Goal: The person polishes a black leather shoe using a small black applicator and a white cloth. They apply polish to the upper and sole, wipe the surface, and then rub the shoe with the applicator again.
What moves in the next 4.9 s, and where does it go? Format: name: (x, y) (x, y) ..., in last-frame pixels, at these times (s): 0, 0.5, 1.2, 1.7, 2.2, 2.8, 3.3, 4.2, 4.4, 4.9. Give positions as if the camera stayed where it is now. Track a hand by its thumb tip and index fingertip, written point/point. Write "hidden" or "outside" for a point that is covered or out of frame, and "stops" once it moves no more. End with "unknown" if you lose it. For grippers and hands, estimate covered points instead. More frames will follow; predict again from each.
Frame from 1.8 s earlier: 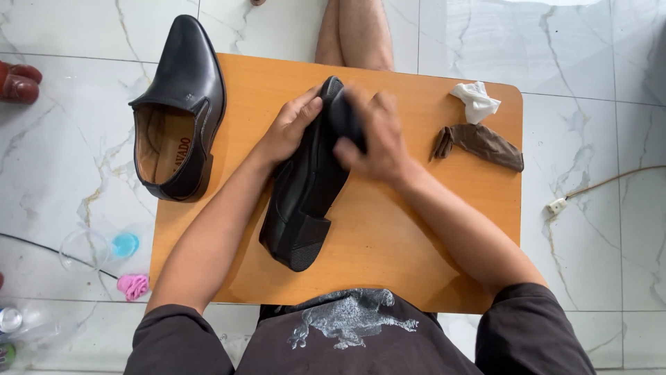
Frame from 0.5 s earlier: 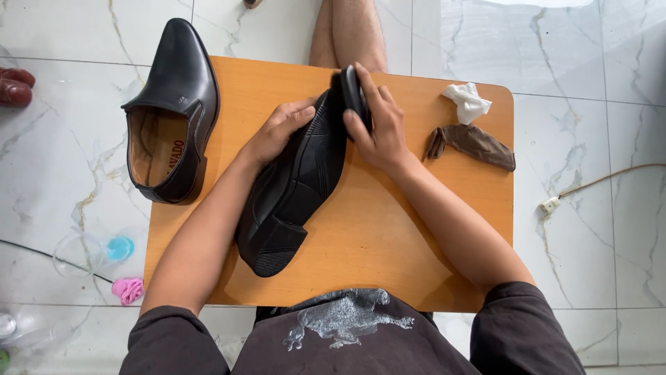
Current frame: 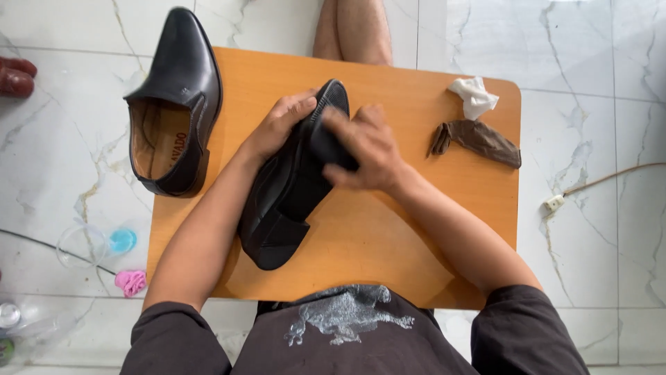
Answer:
black leather shoe: (291, 182) (289, 181) (302, 169) (312, 172) (309, 172) (305, 160) (307, 156) (304, 157) (307, 156) (303, 149)
black shoe brush: (331, 144) (332, 136) (396, 72) (340, 167) (351, 105) (332, 156) (315, 208) hidden hidden (288, 227)
left hand: (317, 98)/(337, 99) (307, 103)/(330, 91) (303, 106)/(335, 78) (319, 96)/(325, 91) (310, 89)/(317, 99) (294, 87)/(297, 82) (296, 95)/(299, 75) (316, 107)/(319, 81) (322, 113)/(327, 88) (313, 114)/(321, 84)
right hand: (319, 171)/(320, 114) (333, 134)/(346, 73) (410, 72)/(388, 60) (336, 173)/(331, 122) (338, 144)/(347, 78) (331, 168)/(332, 122) (300, 229)/(296, 196) (278, 263)/(277, 233) (282, 266)/(282, 235) (274, 248)/(281, 227)

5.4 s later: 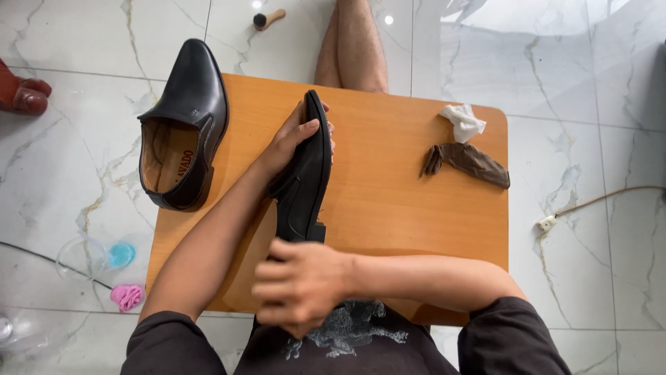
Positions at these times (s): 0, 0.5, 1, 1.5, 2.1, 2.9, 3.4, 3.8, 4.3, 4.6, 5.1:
black leather shoe: (303, 187) (301, 189) (301, 225) (276, 228) (281, 224) (284, 222) (279, 219) (273, 219) (306, 218) (349, 208) (374, 207)
black shoe brush: (293, 232) (298, 223) (303, 212) hidden hidden (314, 191) (306, 223) (296, 225) (334, 154) (359, 129) (369, 125)
left hand: (316, 126)/(324, 110) (319, 123)/(330, 114) (317, 127)/(334, 141) (322, 136)/(342, 148) (328, 138)/(349, 149) (326, 133)/(335, 150) (332, 123)/(347, 158) (330, 124)/(347, 145) (319, 141)/(339, 130) (321, 135)/(346, 131) (342, 176)/(350, 113)
right hand: (280, 308)/(275, 296) (275, 298)/(275, 282) (277, 236)/(293, 209) (280, 236)/(298, 213) (286, 242)/(300, 217) (286, 206)/(309, 180) (283, 233)/(300, 207) (277, 245)/(288, 217) (307, 160)/(335, 138) (334, 131)/(353, 120) (373, 102)/(383, 109)

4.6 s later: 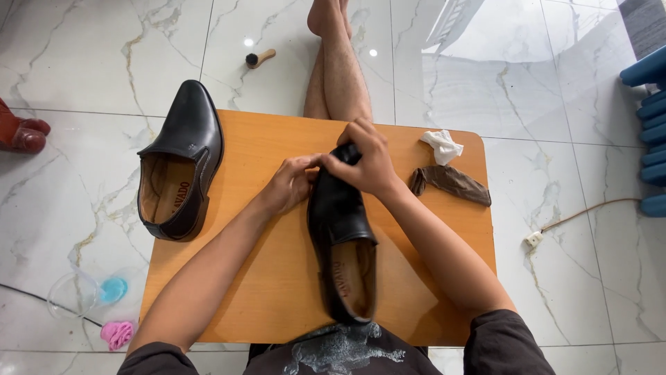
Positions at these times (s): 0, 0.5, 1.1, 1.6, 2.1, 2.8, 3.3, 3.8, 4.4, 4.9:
black leather shoe: (340, 229) (365, 227) (332, 214) (317, 205) (290, 213) (290, 225) (313, 210) (327, 217) (324, 225) (328, 223)
black shoe brush: (348, 154) (357, 150) (346, 177) (345, 179) (304, 227) (305, 215) hidden hidden (282, 317) (285, 319)
left hand: (312, 161)/(335, 157) (333, 198)/(338, 140) (307, 169)/(312, 122) (290, 151)/(300, 117) (297, 159)/(324, 127) (308, 165)/(333, 140) (313, 168)/(328, 145) (338, 196)/(334, 101) (362, 96)/(324, 67) (281, 94)/(267, 81)
right hand: (324, 157)/(342, 146) (359, 130)/(369, 136) (327, 188)/(354, 174) (329, 177)/(358, 174) (279, 243)/(310, 221) (276, 239)/(300, 213) (272, 301)/(278, 285) (277, 317)/(282, 300) (273, 328)/(282, 309) (271, 324)/(285, 306)

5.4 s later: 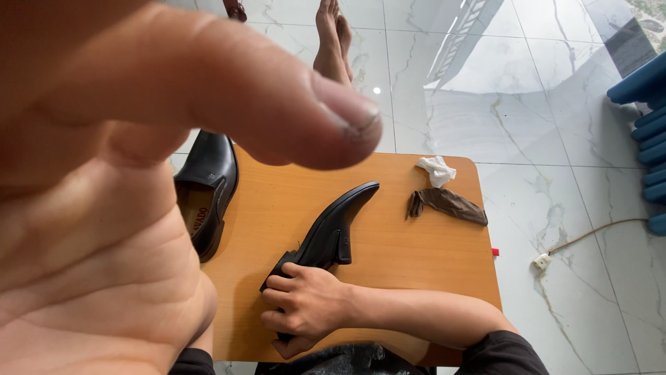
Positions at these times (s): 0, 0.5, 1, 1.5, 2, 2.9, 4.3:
black leather shoe: (325, 237) (325, 241) (323, 246) (322, 241) (301, 236) (302, 237) (309, 226)
black shoe brush: (284, 329) (285, 329) (285, 330) (286, 325) (297, 275) (326, 225) (347, 165)
left hand: (269, 149)/(276, 140) (304, 182)/(357, 159) (348, 212)/(359, 176) (336, 206)/(357, 185) (318, 195)/(338, 173) (318, 183)/(336, 168) (307, 177)/(324, 152)
right hand: (273, 335)/(283, 316) (271, 337)/(278, 320) (271, 338)/(280, 319) (273, 334)/(279, 314) (277, 289)/(296, 256) (304, 248)/(330, 215) (352, 161)/(355, 154)

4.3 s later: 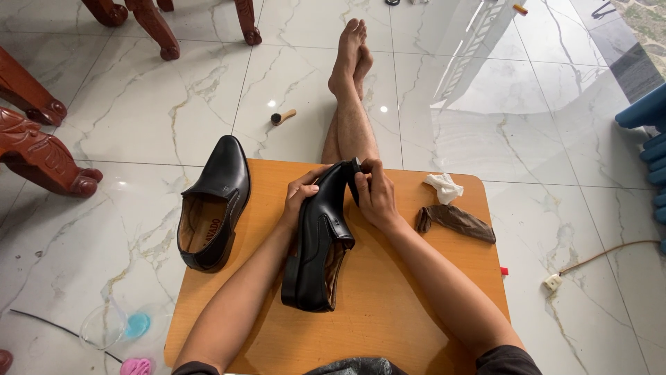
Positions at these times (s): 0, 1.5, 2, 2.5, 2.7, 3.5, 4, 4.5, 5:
black leather shoe: (317, 237) (319, 250) (318, 251) (318, 252) (318, 254) (315, 255) (311, 254) (306, 260) (303, 260)
black shoe brush: (354, 178) (355, 172) (357, 171) (356, 183) (359, 176) (352, 190) (358, 181) (346, 199) (356, 183)
left hand: (316, 190)/(332, 166) (324, 197)/(337, 175) (324, 197)/(338, 177) (328, 198)/(343, 175) (326, 199)/(342, 176) (322, 201)/(342, 175) (320, 201)/(342, 178) (315, 200)/(337, 180) (317, 201)/(338, 183)
right hand: (359, 174)/(362, 167) (357, 181)/(357, 152) (358, 182)/(355, 152) (349, 189)/(349, 161) (355, 181)/(354, 156) (345, 199)/(345, 166) (355, 193)/(348, 162) (344, 208)/(340, 174) (355, 194)/(348, 167)

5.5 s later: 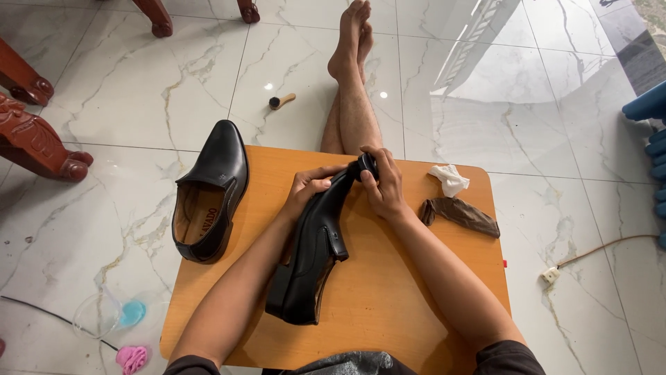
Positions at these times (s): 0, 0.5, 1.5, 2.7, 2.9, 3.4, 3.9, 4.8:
black leather shoe: (311, 247) (319, 249) (341, 235) (333, 228) (332, 226) (336, 219) (332, 231) (320, 241)
black shoe brush: (365, 168) (365, 166) (363, 173) (361, 167) (360, 178) (360, 176) (365, 183) (368, 172)
left hand: (330, 181)/(346, 165) (333, 183)/(349, 166) (337, 171)/(323, 164) (338, 187)/(345, 169) (332, 181)/(341, 166) (328, 173)/(341, 172) (340, 178)/(348, 181) (343, 193)/(351, 195)
right hand: (365, 172)/(360, 146) (375, 168)/(361, 150) (354, 183)/(349, 155) (363, 175)/(358, 151) (357, 187)/(352, 157) (361, 185)/(355, 160) (358, 195)/(357, 166) (366, 182)/(368, 160)

